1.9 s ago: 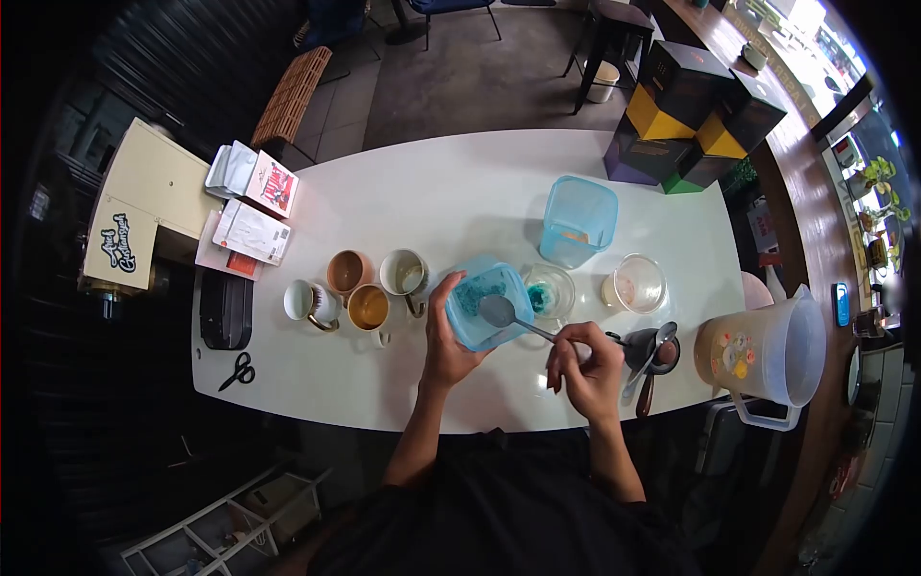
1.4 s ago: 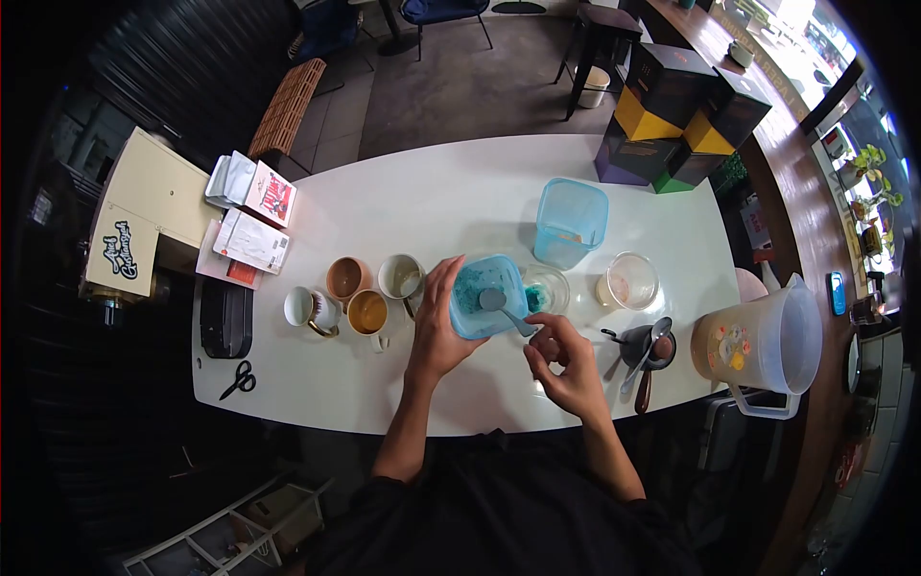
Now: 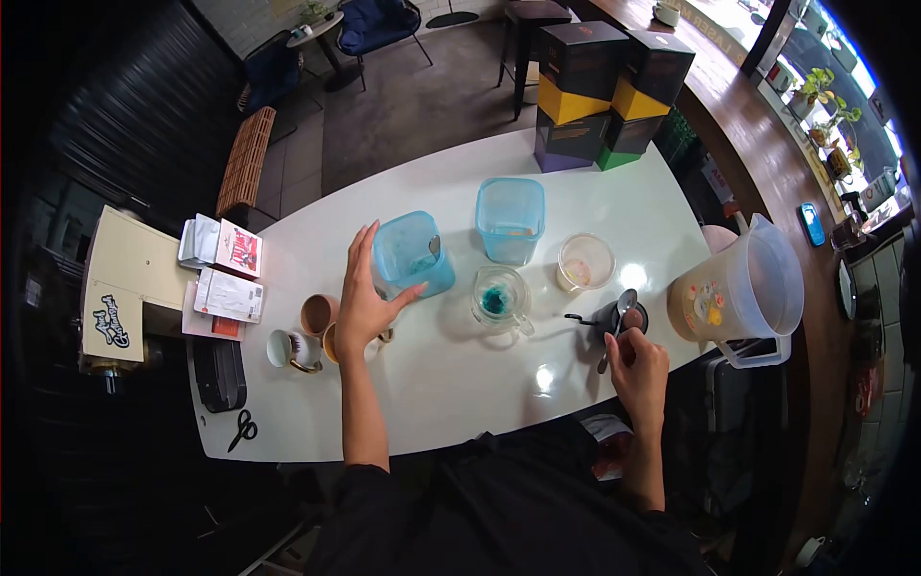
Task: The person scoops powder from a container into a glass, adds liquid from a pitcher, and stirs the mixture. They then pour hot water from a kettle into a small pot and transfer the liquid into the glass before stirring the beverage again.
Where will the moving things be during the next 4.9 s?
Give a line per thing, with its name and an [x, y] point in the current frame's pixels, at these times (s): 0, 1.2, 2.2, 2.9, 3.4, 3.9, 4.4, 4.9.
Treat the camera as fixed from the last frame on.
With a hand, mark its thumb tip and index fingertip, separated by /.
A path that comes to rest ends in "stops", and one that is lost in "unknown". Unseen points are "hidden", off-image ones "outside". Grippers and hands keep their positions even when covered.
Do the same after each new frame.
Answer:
large metal spoon: [432, 249] [463, 279] [660, 290] [687, 306] [659, 313] [584, 333] [536, 349] [516, 349]
clear plastic cup with yellow powder: [584, 264] [584, 264] [584, 264] [583, 267] [558, 267] [542, 313] [509, 332] [498, 335]
left hand: [417, 279]/[375, 219] [434, 291]/[403, 230] [581, 309]/[594, 235] [584, 299]/[581, 233] [583, 307]/[559, 224] [568, 335]/[536, 269] [541, 345]/[487, 304] [528, 352]/[473, 303]
right hand: [607, 336]/[622, 349] [490, 302]/[480, 289] [710, 316]/[698, 305] [731, 340]/[721, 327] [714, 352]/[705, 338] [623, 380]/[621, 363] [568, 388]/[560, 370] [560, 383]/[546, 373]

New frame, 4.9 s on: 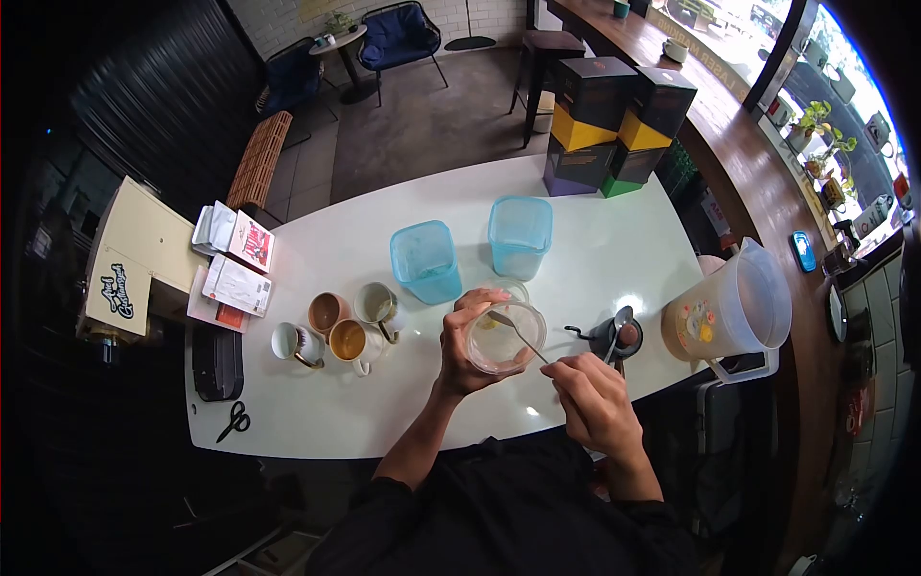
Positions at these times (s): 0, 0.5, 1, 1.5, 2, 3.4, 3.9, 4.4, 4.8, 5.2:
large metal spoon: [525, 341] [522, 344] [518, 346] [522, 346] [524, 343] [518, 342] [497, 350] [490, 345] [491, 347] [512, 345]
clear plastic cup with yellow powder: [505, 336] [499, 336] [497, 337] [503, 339] [505, 340] [495, 343] [479, 339] [478, 341] stops
left hand: [531, 355]/[484, 303] [528, 353]/[479, 302] [526, 357]/[477, 304] [527, 354]/[486, 306] [530, 355]/[490, 306] [522, 364]/[475, 310] [510, 365]/[457, 306] [507, 360]/[461, 309] [508, 356]/[465, 311] [513, 362]/[467, 313]
right hand: [561, 380]/[550, 367] [568, 391]/[548, 370] [565, 390]/[545, 369] [561, 398]/[539, 374] [556, 361]/[551, 350] [555, 366]/[546, 358] [540, 385]/[525, 370] [516, 386]/[499, 361] [512, 385]/[501, 365] [542, 353]/[538, 344]

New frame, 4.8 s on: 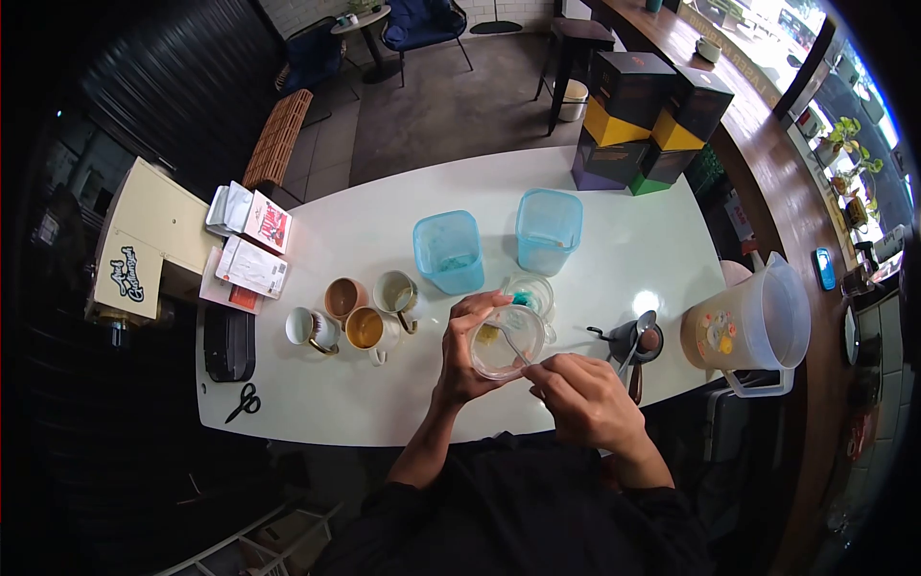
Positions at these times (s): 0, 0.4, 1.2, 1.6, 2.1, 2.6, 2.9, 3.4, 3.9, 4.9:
large metal spoon: [517, 350] [537, 347] [539, 345] [540, 350] [531, 352] [534, 350] [537, 352] [558, 347] [595, 308] [565, 304]
clear plastic cup with yellow powder: [505, 341] [507, 345] [502, 344] [500, 346] [500, 347] [498, 349] [498, 351] [487, 342] [472, 339] [473, 339]
left hand: [530, 357]/[490, 309] [535, 363]/[492, 311] [531, 373]/[485, 308] [528, 376]/[484, 309] [527, 371]/[486, 311] [524, 372]/[483, 312] [524, 383]/[486, 310] [515, 373]/[473, 303] [497, 364]/[458, 308] [499, 367]/[467, 308]
right hand: [535, 389]/[527, 370] [566, 357]/[563, 349] [586, 343]/[575, 345] [570, 359]/[567, 353] [561, 355]/[556, 355] [581, 349]/[567, 352] [586, 351]/[572, 355] [632, 340]/[608, 346] [652, 315]/[636, 312] [593, 327]/[587, 318]

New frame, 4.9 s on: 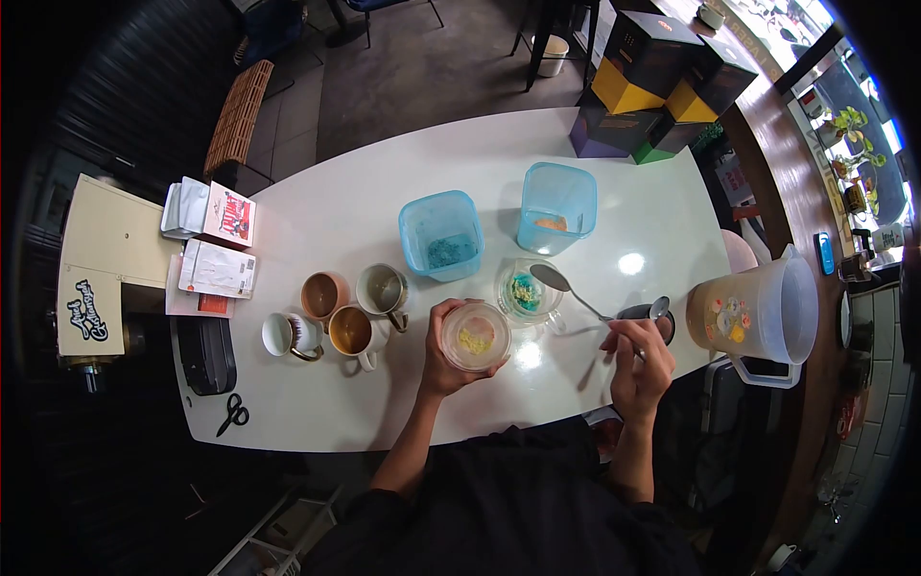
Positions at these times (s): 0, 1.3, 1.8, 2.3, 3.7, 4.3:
large metal spoon: [584, 302] [512, 346] [514, 356] [523, 355] [597, 320] [599, 307]
clear plastic cup with yellow powder: [475, 336] [491, 351] [494, 352] [498, 351] [484, 339] [483, 339]
left hand: [506, 365]/[465, 300] [515, 376]/[488, 312] [518, 379]/[490, 311] [521, 375]/[492, 310] [513, 368]/[479, 302] [514, 367]/[476, 302]
right hand: [616, 329]/[610, 319] [532, 364]/[530, 348] [537, 369]/[533, 357] [548, 356]/[540, 352] [670, 330]/[644, 326] [640, 326]/[625, 316]

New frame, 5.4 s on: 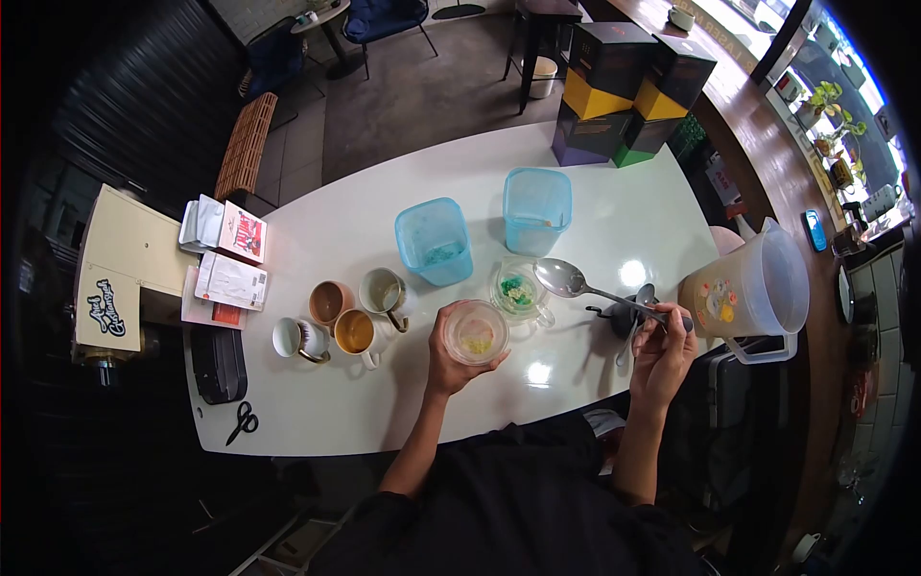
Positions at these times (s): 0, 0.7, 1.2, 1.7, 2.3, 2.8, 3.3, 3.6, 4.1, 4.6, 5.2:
large metal spoon: [607, 295] [694, 310] [709, 297] [697, 289] [662, 255] [583, 207] [554, 223] [560, 198] stops
clear plastic cup with yellow powder: [475, 333] [561, 293] [612, 240] [608, 245] [600, 254] stops
clear glass mug: [518, 289] [518, 289] [518, 289] [518, 289] [518, 289] [518, 289] [517, 290] [518, 289] [519, 285] [527, 310] [530, 321]
small metal spoon: [640, 307] [640, 307] [640, 307] [640, 307] [640, 307] [640, 307] [640, 307] [640, 307] [640, 307] [642, 321] [637, 327]
left hand: [507, 352]/[471, 302] [580, 335]/[566, 243] [632, 270]/[610, 195] [622, 276]/[600, 205] [608, 288]/[592, 214] [528, 328]/[525, 285] [521, 324]/[491, 269] [527, 320]/[495, 263] [538, 303]/[512, 254] [543, 331]/[527, 277] [544, 345]/[529, 288]
right hand: [680, 310]/[661, 303] [750, 352]/[740, 337] [751, 352]/[741, 334] [738, 340]/[729, 322] [715, 299]/[705, 282] [632, 211]/[615, 203] [575, 208]/[569, 201] [632, 257]/[634, 243] [622, 347]/[633, 363] [613, 343]/[620, 358] [620, 339]/[614, 354]

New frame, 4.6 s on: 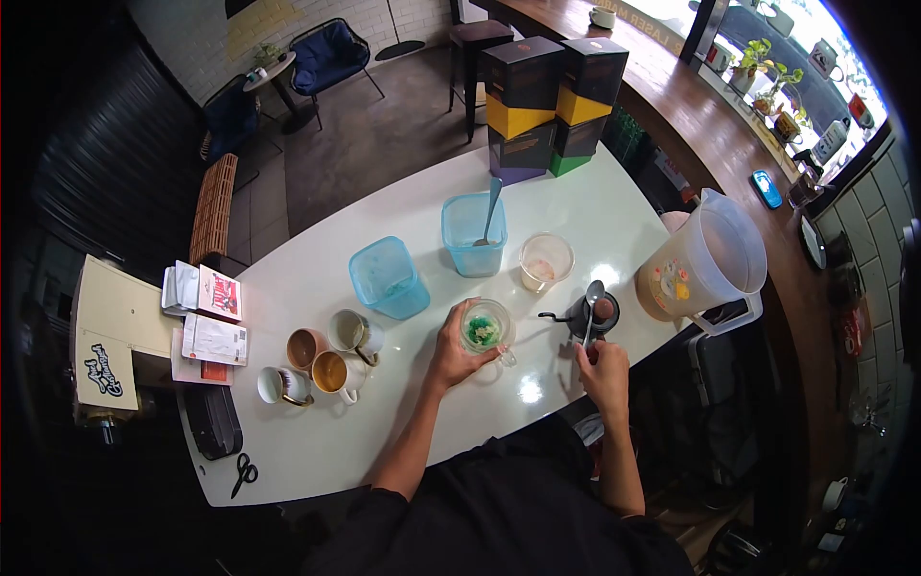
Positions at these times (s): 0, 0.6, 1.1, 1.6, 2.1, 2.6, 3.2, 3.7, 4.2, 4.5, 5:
clear glass mug: [484, 327] [489, 337] stops
small metal spoon: [589, 315] [585, 322] [565, 318] [513, 359] [506, 359] [499, 351] stops
small black gooseneck kettle: [594, 314] [594, 314] [594, 314] [594, 314] [594, 314] [594, 314] [594, 314] [596, 313] [592, 304] [581, 297] [578, 304]
left hand: [503, 344]/[479, 297] [507, 357]/[483, 307] [506, 358]/[482, 307] [507, 365]/[484, 313] [508, 368]/[486, 316] [508, 368]/[484, 314] stops
right hand: [574, 343]/[586, 357] [578, 338]/[576, 353] [563, 351]/[566, 367] [532, 380]/[541, 395] [515, 367]/[520, 387] [507, 358]/[509, 376] [559, 340]/[564, 340] [594, 348]/[611, 295] [599, 335]/[606, 285] [594, 333]/[587, 281] [594, 344]/[580, 290]

